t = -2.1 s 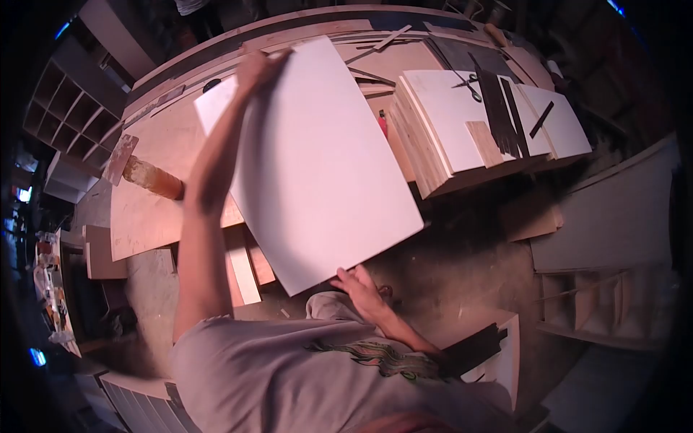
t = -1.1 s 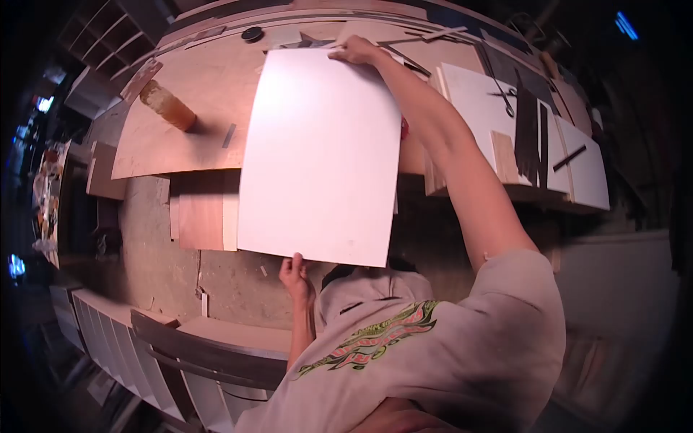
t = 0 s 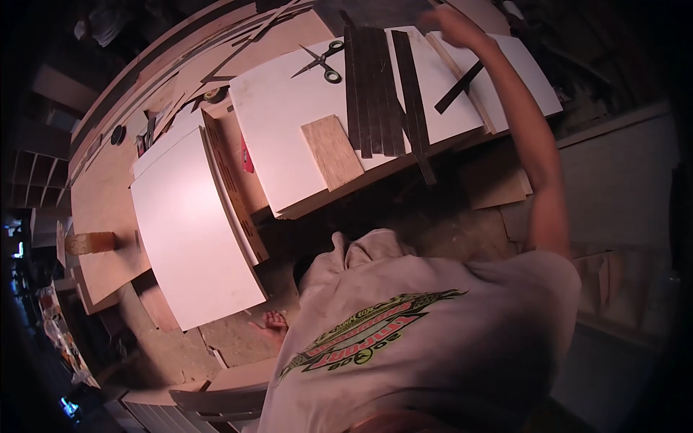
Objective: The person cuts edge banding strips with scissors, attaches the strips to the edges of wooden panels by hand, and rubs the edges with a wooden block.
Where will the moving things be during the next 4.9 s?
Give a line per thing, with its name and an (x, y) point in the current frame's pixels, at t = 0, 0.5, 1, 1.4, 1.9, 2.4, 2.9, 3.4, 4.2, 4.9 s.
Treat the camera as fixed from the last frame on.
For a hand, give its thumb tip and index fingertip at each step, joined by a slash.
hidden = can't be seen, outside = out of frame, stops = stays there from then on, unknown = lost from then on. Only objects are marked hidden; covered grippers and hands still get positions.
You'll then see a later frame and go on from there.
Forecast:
edge banding strip, dark on one side: (459, 87) (481, 37) (450, 58) (400, 59) (290, 264) (256, 300) (216, 307) (213, 306) (223, 301) (228, 294)
left hand: (246, 325)/(262, 315) (303, 297)/(304, 298) (310, 283)/(308, 285) (317, 284)/(315, 286) (256, 333)/(256, 325) (192, 357)/(188, 353) (178, 323)/(177, 320) (175, 318)/(175, 318) stops
right hand: (444, 29)/(421, 22) (487, 44)/(484, 62) (491, 1)/outside outside (298, 227)/(287, 224) (301, 387)/(292, 376) (257, 295)/(256, 279) (254, 290)/(261, 284) (263, 282)/(270, 276) (328, 252)/(331, 248)

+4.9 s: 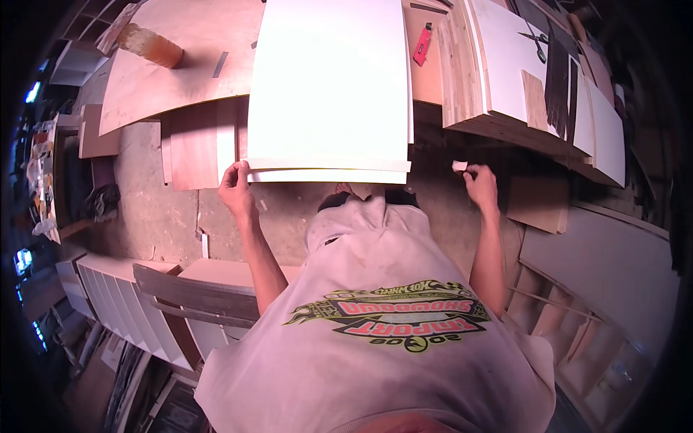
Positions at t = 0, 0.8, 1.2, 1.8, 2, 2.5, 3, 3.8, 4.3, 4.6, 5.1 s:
edge banding strip, dark on one side: (327, 165) (365, 218) (408, 282) (413, 362) (388, 342) (347, 217) (332, 200) (315, 188) stops
left hand: (244, 162)/(244, 162) (501, 313)/(485, 296) (206, 390)/(201, 358) outside outside (273, 223)/(271, 216) (262, 202)/(263, 196) (256, 185)/(254, 188) (255, 183)/(251, 189) (252, 184)/(250, 186) (256, 181)/(255, 178)
right hand: (468, 173)/(468, 172) (449, 201)/(446, 204) (469, 205)/(468, 210) (457, 188)/(447, 178) (426, 243)/(414, 234) (417, 208)/(415, 203) (405, 198)/(404, 194) (385, 193)/(386, 189) (383, 189)/(385, 186) (383, 188)/(384, 185) (375, 188)/(381, 183)

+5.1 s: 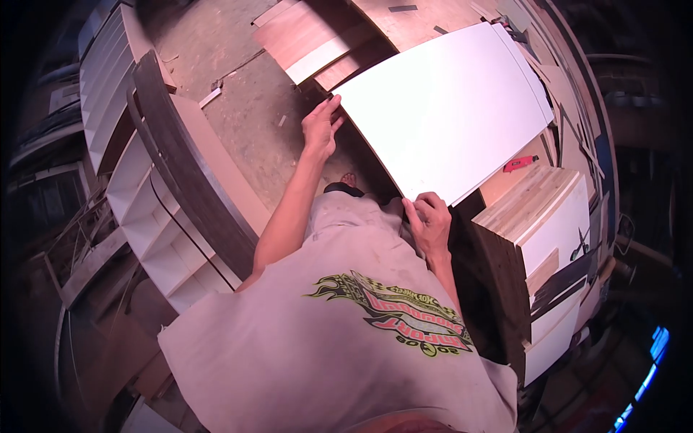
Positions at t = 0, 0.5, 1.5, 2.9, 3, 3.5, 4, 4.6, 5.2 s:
edge banding strip, dark on one side: (372, 154) (382, 154) (382, 155) (370, 151) (371, 152) (372, 151) (382, 153) (383, 166) (371, 177)
small wooden block: (542, 271) (542, 271) (542, 271) (542, 271) (542, 271) (542, 271) (548, 264) (551, 268) (441, 297)
left hand: (337, 99)/(336, 97) (335, 99)/(336, 95) (363, 126)/(361, 125) (412, 208)/(409, 205) (416, 211)/(414, 210) (412, 208)/(412, 206) (342, 111)/(356, 130) (343, 94)/(344, 91) (338, 104)/(353, 99)
right hand: (407, 204)/(414, 206) (338, 80)/(335, 82) (335, 83)/(337, 79) unknown

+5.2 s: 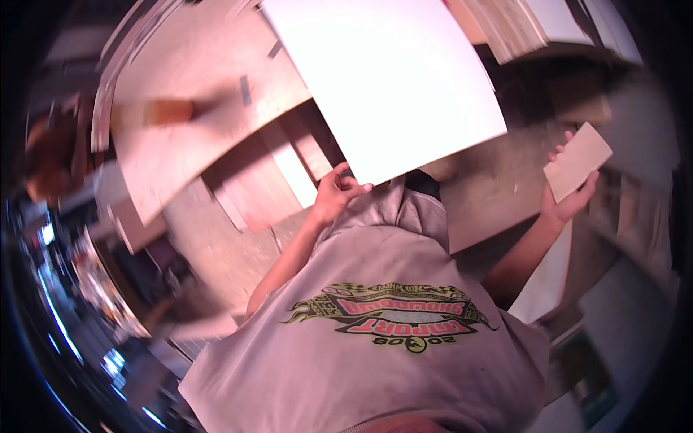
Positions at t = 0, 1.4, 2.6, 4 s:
large white panel: (384, 81) (386, 59) stops
small wooden block: (577, 162) (414, 201) (475, 157) (502, 134)
left hand: (369, 189)/(361, 167) (470, 104)/(481, 66) (504, 122)/(502, 123) (503, 116)/(485, 112)
right hand: (596, 172)/(583, 136) (429, 192)/(412, 180) (493, 149)/(482, 140) (520, 134)/(504, 117)

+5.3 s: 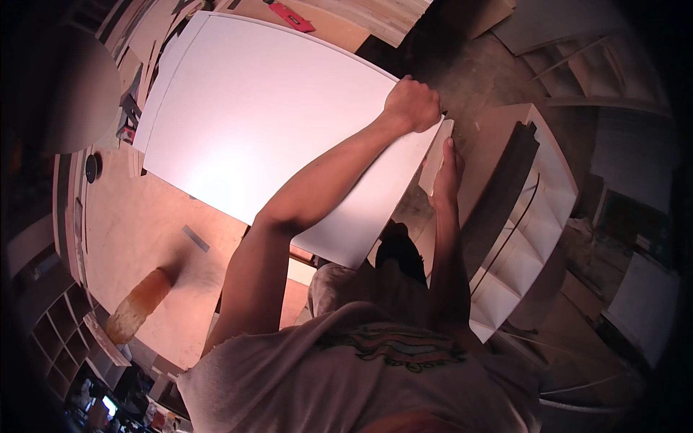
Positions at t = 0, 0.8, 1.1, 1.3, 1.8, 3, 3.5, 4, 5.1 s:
small wooden block: (436, 157) (466, 127) (478, 108) (481, 149) (447, 243) (442, 250) (440, 244) hidden (470, 146)
left hand: (430, 107)/(419, 112) (435, 72)/(424, 86) (442, 91)/(431, 86) (440, 131)/(445, 97) (433, 117)/(431, 106) (416, 114)/(411, 112) (426, 129)/(424, 125) (425, 121)/(422, 116) (433, 116)/(431, 111)
right hand: (450, 137)/(435, 133) (459, 111)/(446, 126) (472, 91)/(457, 85) (490, 136)/(476, 131) (451, 233)/(444, 231) (447, 241)/(441, 237) (444, 237)/(439, 233) (469, 228)/(463, 228) (446, 113)/(436, 105)

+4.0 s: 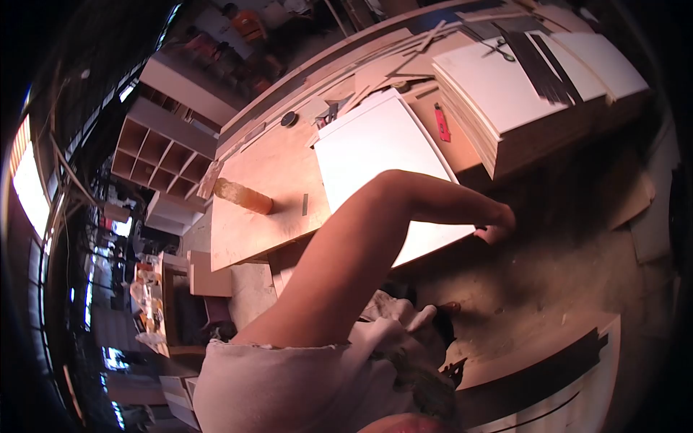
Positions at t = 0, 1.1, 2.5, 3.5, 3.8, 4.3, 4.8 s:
small wooden block: hidden (490, 263) (493, 235) (505, 241) (507, 270) (490, 299) (467, 285)
left hand: (471, 229)/(475, 228) (475, 226)/(479, 225) (467, 218)/(467, 189) (467, 213)/(463, 188) (467, 213)/(463, 187) (438, 202)/(431, 175) (408, 218)/(410, 181)
right hand: (465, 359)/(463, 358) (483, 226)/(482, 220) (478, 234)/(474, 228) (479, 225)/(476, 226) (487, 243)/(485, 244) (478, 303)/(480, 299) (479, 276)/(467, 275)

